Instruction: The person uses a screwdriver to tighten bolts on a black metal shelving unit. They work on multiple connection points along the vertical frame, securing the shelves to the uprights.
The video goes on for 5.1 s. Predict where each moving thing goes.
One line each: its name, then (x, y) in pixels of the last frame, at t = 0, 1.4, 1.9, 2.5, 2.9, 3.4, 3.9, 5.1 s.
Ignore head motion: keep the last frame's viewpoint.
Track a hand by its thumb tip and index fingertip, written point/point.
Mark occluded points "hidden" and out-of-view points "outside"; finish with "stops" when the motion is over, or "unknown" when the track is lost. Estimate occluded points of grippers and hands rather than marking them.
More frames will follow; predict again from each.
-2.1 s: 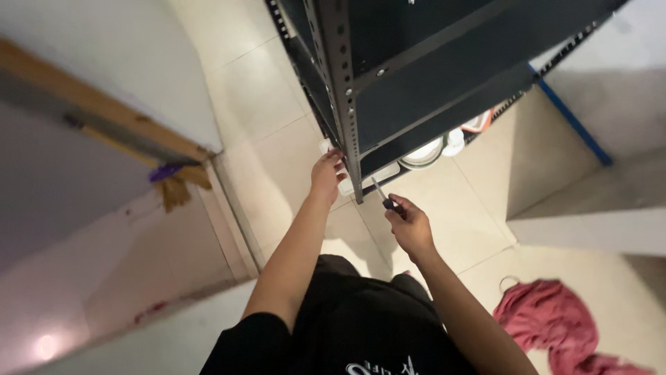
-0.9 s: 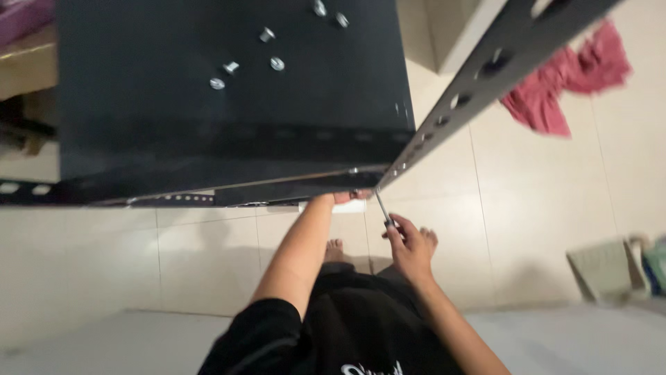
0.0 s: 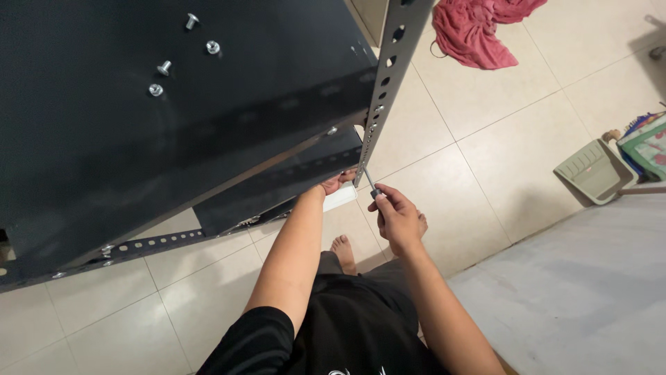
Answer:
black-handled screwdriver: (375, 192) (372, 195) (374, 195) (365, 195) (375, 193) (374, 193) (373, 193) (377, 256)
left hand: (354, 157)/(348, 159) (353, 154)/(347, 161) (354, 161)/(349, 166) (353, 160)/(352, 164) (348, 159)/(350, 165) (352, 158)/(351, 162) (353, 159)/(351, 159) (334, 203)/(336, 230)
right hand: (379, 196)/(374, 186) (382, 194)/(371, 192) (371, 196)/(374, 186) (362, 204)/(367, 188) (375, 199)/(370, 186) (375, 197)/(373, 187) (374, 200)/(372, 189) (392, 263)/(375, 250)

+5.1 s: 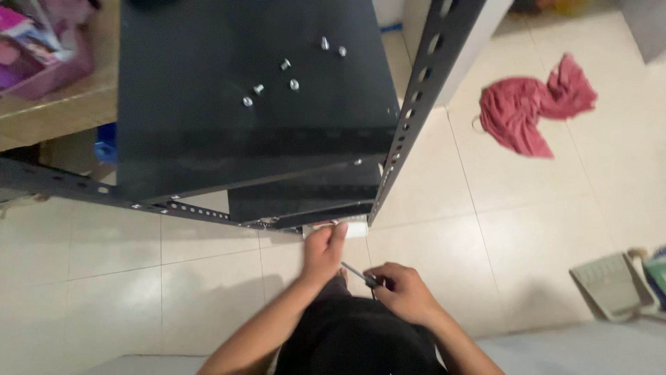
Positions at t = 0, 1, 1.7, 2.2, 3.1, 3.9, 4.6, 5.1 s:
black-handled screwdriver: (368, 280) (383, 245) (363, 230) (363, 231) (365, 227) (361, 231) stops
left hand: (345, 220)/(340, 244) (243, 80)/(240, 95) (357, 195)/(364, 202) (359, 192)/(362, 202) (360, 194)/(366, 204) (359, 194)/(365, 199) stops
right hand: (380, 291)/(368, 275) (387, 254)/(383, 241) (362, 236)/(364, 224) (364, 237)/(363, 225) (362, 234)/(364, 223) (355, 237)/(362, 225) (360, 236)/(366, 225) (361, 237)/(366, 225)

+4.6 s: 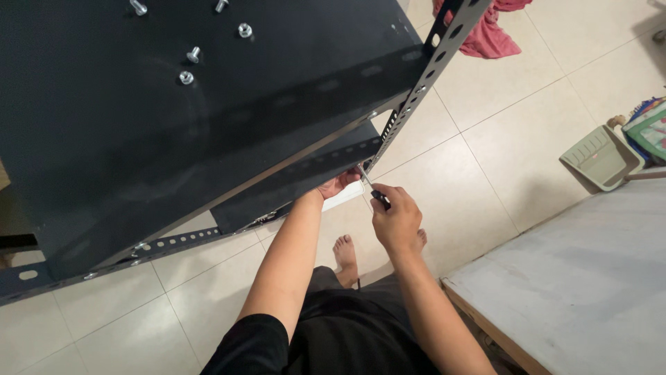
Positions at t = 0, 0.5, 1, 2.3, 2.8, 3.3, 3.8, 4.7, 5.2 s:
black-handled screwdriver: (376, 193) (371, 195) (371, 194) (374, 194) (388, 226) (411, 245) (418, 206) (391, 185) (391, 185)
left hand: (352, 157)/(356, 158) (350, 157)/(359, 158) (351, 156)/(364, 155) (349, 155)/(362, 157) (362, 197)/(372, 194) (186, 111)/(203, 132) (132, 68)/(134, 46) (358, 182)/(362, 177) (363, 159)/(368, 158)
right hand: (373, 201)/(376, 187) (374, 201)/(374, 186) (369, 203)/(376, 188) (373, 202)/(379, 188) (389, 232)/(392, 219) (419, 256)/(412, 239) (423, 215)/(418, 200) (399, 188)/(391, 179) (394, 188)/(394, 184)

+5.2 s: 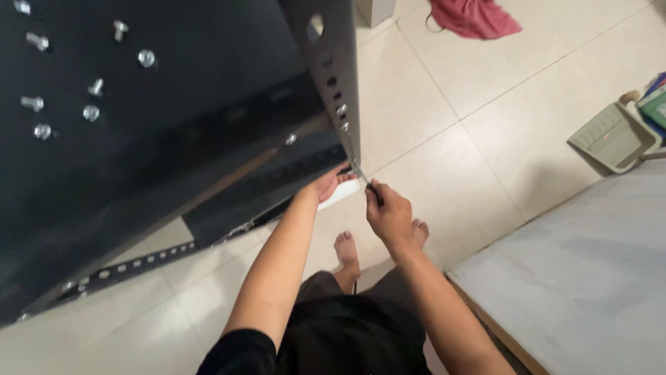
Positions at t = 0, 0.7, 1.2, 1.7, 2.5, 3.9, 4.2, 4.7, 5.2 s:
black-handled screwdriver: (370, 187) (371, 183) (369, 184) (370, 185) (371, 184) (375, 192) (392, 206) (484, 217) (455, 190)
left hand: (347, 159)/(352, 157) (342, 154)/(351, 153) (342, 153)/(349, 153) (342, 152)/(351, 155) (341, 152)/(348, 152) (355, 160)/(355, 159) (357, 162)/(357, 162) (331, 187)/(337, 181) (249, 211)/(246, 227)
right hand: (374, 190)/(375, 186) (374, 189)/(372, 181) (367, 191)/(371, 180) (367, 191)/(372, 180) (369, 191)/(373, 180) (372, 198)/(376, 186) (394, 213)/(396, 201) (485, 224)/(485, 218) (454, 197)/(453, 188)

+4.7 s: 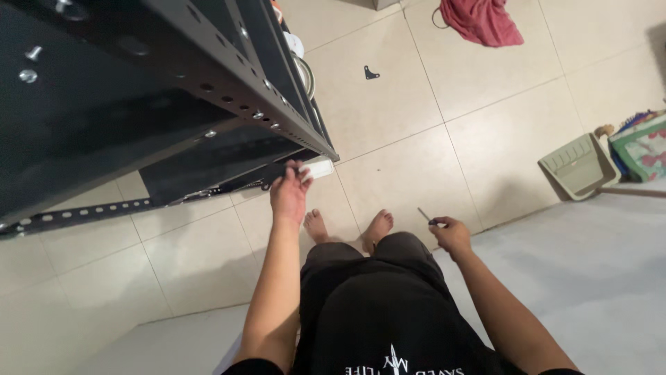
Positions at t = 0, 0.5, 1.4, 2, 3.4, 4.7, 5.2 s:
black-handled screwdriver: (432, 222) (404, 193) (346, 121) (481, 14) (382, 52) (382, 106) (390, 96)
black L-shaped corner bracket: (370, 74) (370, 74) (370, 74) (370, 74) (370, 74) (386, 109) (384, 103)
left hand: (289, 171)/(296, 166) (154, 194)/(155, 206) (130, 160)/(99, 156) (388, 113)/(370, 106) (315, 85)/(316, 82) (379, 157)/(381, 158) (382, 130)/(380, 125)
right hand: (430, 228)/(433, 223) (401, 200)/(403, 191) (325, 139)/(322, 119) (440, 23)/(447, 41) (374, 57)/(370, 55) (382, 108)/(381, 102) (389, 103)/(387, 103)

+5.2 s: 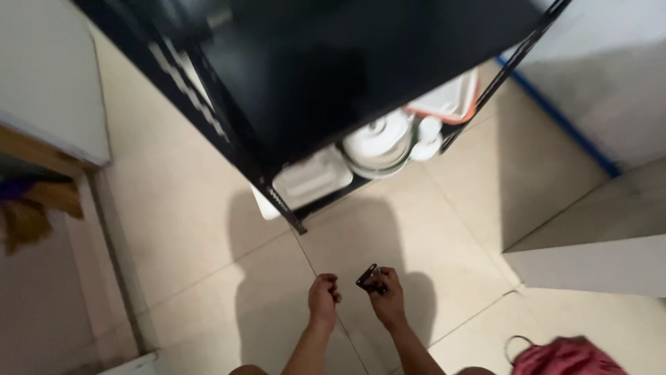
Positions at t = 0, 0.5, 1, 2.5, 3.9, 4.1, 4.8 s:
black-handled screwdriver: (380, 285) outside hidden hidden (373, 264) (340, 211) (295, 153)
left hand: (329, 283)/(337, 278) (417, 204)/(440, 186) unknown
right hand: (369, 286)/(368, 283) outside unknown

